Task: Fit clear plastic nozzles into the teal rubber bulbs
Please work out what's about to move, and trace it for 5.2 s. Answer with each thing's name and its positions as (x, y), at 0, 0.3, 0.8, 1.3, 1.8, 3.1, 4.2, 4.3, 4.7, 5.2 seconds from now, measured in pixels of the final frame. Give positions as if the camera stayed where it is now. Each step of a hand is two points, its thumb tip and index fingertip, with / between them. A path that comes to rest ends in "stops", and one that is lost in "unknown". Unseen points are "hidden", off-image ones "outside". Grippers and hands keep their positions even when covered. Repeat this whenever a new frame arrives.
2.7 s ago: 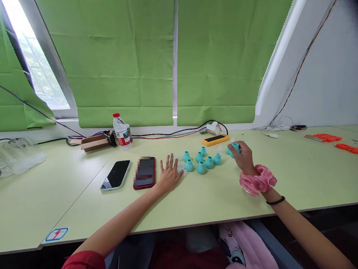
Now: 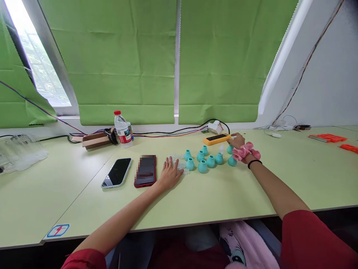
teal rubber bulb: hidden hidden hidden (183, 177) (182, 179) (185, 169) (185, 168) stops
clear plastic nozzle: hidden (234, 139) (187, 167) (179, 174) (178, 177) (180, 163) (179, 163) (179, 163) (178, 161) hidden
left hand: (183, 171)/(178, 161) (183, 171)/(179, 161) (172, 160)/(178, 162) (180, 163)/(171, 173) (177, 159)/(176, 168) (181, 165)/(184, 161) (179, 163)/(181, 164) (179, 163)/(180, 166) (177, 160)/(179, 161) (175, 165)/(178, 166)

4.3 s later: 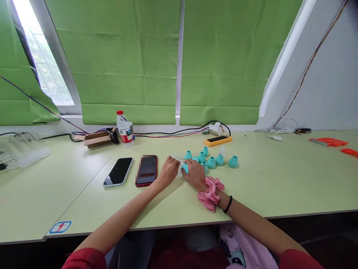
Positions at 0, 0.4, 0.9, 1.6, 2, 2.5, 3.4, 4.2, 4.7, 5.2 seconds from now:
teal rubber bulb: (185, 168) (185, 166) (186, 165) (184, 173) (182, 175) (189, 170) (233, 143) (228, 154) stops
teal rubber bulb: (220, 160) (220, 160) (220, 160) (220, 160) (220, 160) (220, 160) (220, 160) (220, 160) (220, 160) (222, 152)
clear plastic nozzle: (222, 150) (222, 150) (222, 150) (222, 150) (222, 150) (222, 150) (222, 150) (222, 150) (220, 150) (226, 143)
left hand: (179, 163)/(181, 166) (178, 160)/(180, 161) (176, 165)/(179, 166) (180, 164)/(180, 167) (180, 163)/(175, 174) (180, 163)/(178, 167) (186, 173)/(186, 164) (162, 182)/(168, 177) (169, 172)/(179, 169) (178, 167)/(184, 163)
right hand: (183, 168)/(184, 164) (181, 166)/(183, 163) (181, 166)/(182, 162) (179, 173)/(179, 170) (175, 176)/(177, 176) (181, 170)/(183, 170) (233, 142)/(235, 139) (228, 151)/(231, 151) (222, 145)/(223, 147) (228, 140)/(228, 141)

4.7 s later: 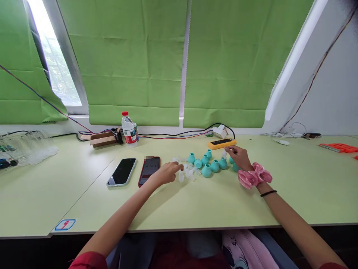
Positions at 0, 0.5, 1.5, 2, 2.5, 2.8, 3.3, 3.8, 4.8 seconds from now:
teal rubber bulb: (223, 164) (227, 156) (196, 167) (182, 172) (184, 175) (188, 169) (192, 167) stops
clear plastic nozzle: (225, 153) (232, 147) (187, 169) (185, 166) (183, 164) (181, 160) hidden hidden hidden
left hand: (172, 173)/(183, 171) (182, 169)/(188, 165) (189, 174)/(187, 173) (188, 170)/(187, 167) (186, 164)/(185, 165) (182, 160)/(184, 158) (182, 164)/(185, 160) (183, 165)/(185, 163) (182, 165)/(184, 165)
right hand: (227, 149)/(227, 150) (234, 144)/(233, 145) (187, 165)/(191, 168) (188, 170)/(185, 168) (188, 169)/(185, 165) (185, 170)/(185, 165) (189, 167)/(189, 163) (188, 168)/(189, 164) (189, 169)/(190, 166)

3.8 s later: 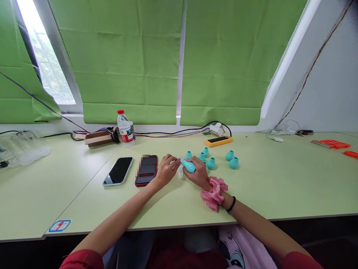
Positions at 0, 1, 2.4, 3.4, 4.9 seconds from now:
left hand: (180, 164)/(182, 161) (179, 163)/(181, 163) (177, 168)/(179, 170) (181, 166)/(182, 167) (178, 160)/(178, 161)

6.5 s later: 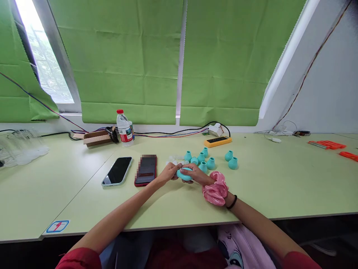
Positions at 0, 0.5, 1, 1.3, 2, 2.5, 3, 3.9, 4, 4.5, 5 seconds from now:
teal rubber bulb: (185, 174) (194, 162) (194, 160) (217, 143) (216, 154) stops
left hand: (182, 161)/(175, 174) (178, 164)/(177, 161) (181, 172)/(184, 165) (188, 175)/(185, 160) (185, 177)/(187, 167) (181, 175)/(178, 162) (180, 176)/(180, 160) (178, 174)/(184, 164) (177, 173)/(185, 163) (175, 170)/(178, 167) (175, 171)/(173, 170)
right hand: (181, 170)/(180, 175) (194, 156)/(189, 163) (194, 154)/(191, 155) (212, 145)/(214, 141) (215, 153)/(218, 150) (182, 175)/(178, 167) (180, 171)/(179, 162) (183, 171)/(178, 163) (183, 169)/(179, 163) (184, 166)/(181, 162) (183, 164)/(182, 160)

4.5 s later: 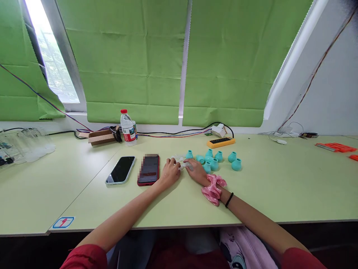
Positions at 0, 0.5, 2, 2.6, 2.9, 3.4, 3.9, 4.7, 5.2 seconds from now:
left hand: (177, 170)/(181, 167) (177, 171)/(176, 170) (178, 173)/(179, 172) (180, 165)/(181, 165) (181, 165)/(181, 165) (180, 166)/(181, 165) (182, 168)/(184, 167) (183, 167)/(186, 165) (184, 165)/(187, 163)

